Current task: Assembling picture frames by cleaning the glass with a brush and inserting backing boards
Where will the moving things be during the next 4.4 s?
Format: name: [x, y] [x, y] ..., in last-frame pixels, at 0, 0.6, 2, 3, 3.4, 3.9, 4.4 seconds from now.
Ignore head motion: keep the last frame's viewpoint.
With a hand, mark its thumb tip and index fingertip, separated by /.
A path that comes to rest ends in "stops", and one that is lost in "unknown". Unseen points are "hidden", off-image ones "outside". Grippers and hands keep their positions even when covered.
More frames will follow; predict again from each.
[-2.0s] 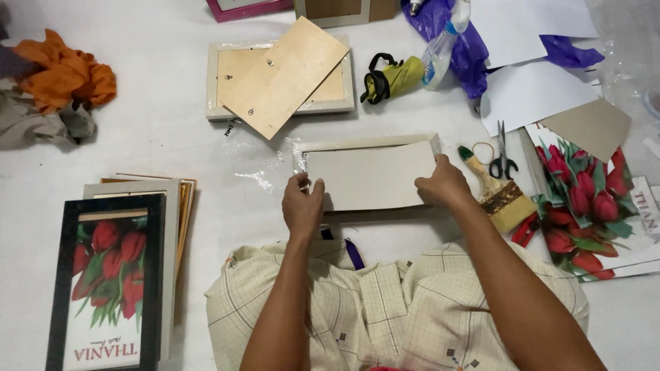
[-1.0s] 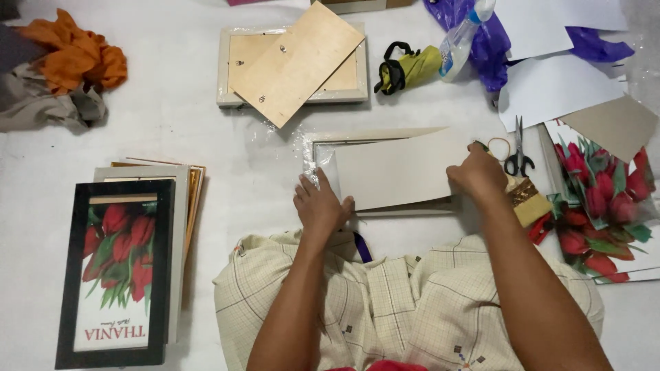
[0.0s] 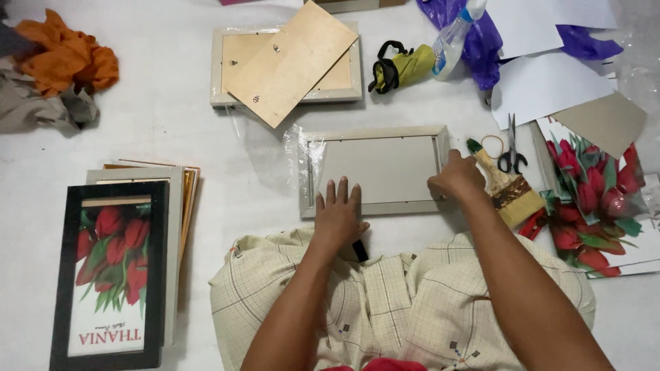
clear plastic film: [266, 147] [266, 147] [294, 154] [342, 178] [356, 176] [362, 168] [369, 170]
left hand: [367, 226]/[356, 187] [368, 228]/[356, 188] [323, 163]/[295, 147] [379, 217]/[373, 193] [374, 203]/[370, 175] [375, 215]/[367, 177] [358, 195]/[348, 166]
right hand: [425, 181]/[452, 158] [423, 191]/[448, 161] [423, 173]/[451, 147] [375, 190]/[373, 163] [401, 176]/[408, 179] [393, 178]/[412, 166] [429, 174]/[432, 171]

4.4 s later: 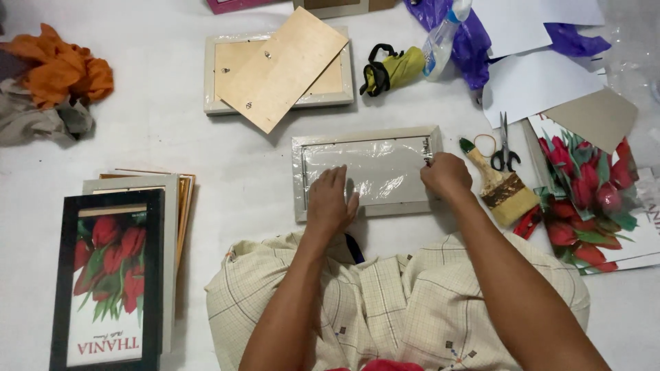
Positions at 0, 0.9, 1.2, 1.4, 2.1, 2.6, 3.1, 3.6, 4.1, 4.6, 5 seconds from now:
left hand: [355, 195]/[344, 167] [362, 209]/[345, 171] [357, 200]/[342, 169] [321, 182]/[300, 164] [293, 184]/[292, 181] [295, 184]/[293, 183] [295, 184]/[294, 182] [298, 183]/[294, 180] [328, 191]/[315, 169] [342, 199]/[327, 170] [343, 201]/[326, 169]
right hand: [427, 172]/[430, 169] [413, 171]/[440, 148] [406, 173]/[427, 146] [406, 173]/[437, 146] [405, 176]/[427, 149] [392, 194]/[395, 165] [390, 193]/[398, 164] [394, 160]/[425, 129] [404, 180]/[435, 159] [368, 191]/[367, 173] [378, 197]/[384, 156]

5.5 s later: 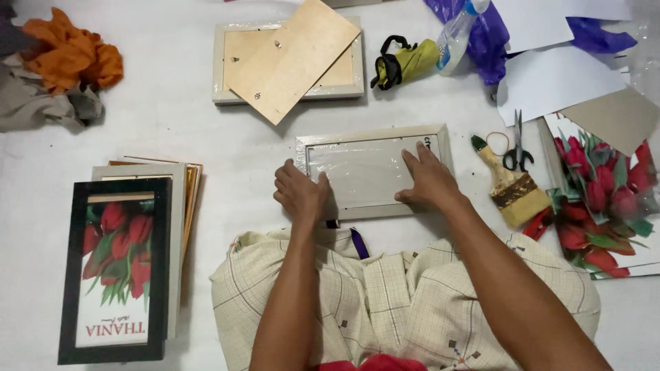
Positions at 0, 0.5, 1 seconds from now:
left hand: [324, 176]/[291, 161] [326, 173]/[302, 164] [265, 103]/[268, 117]

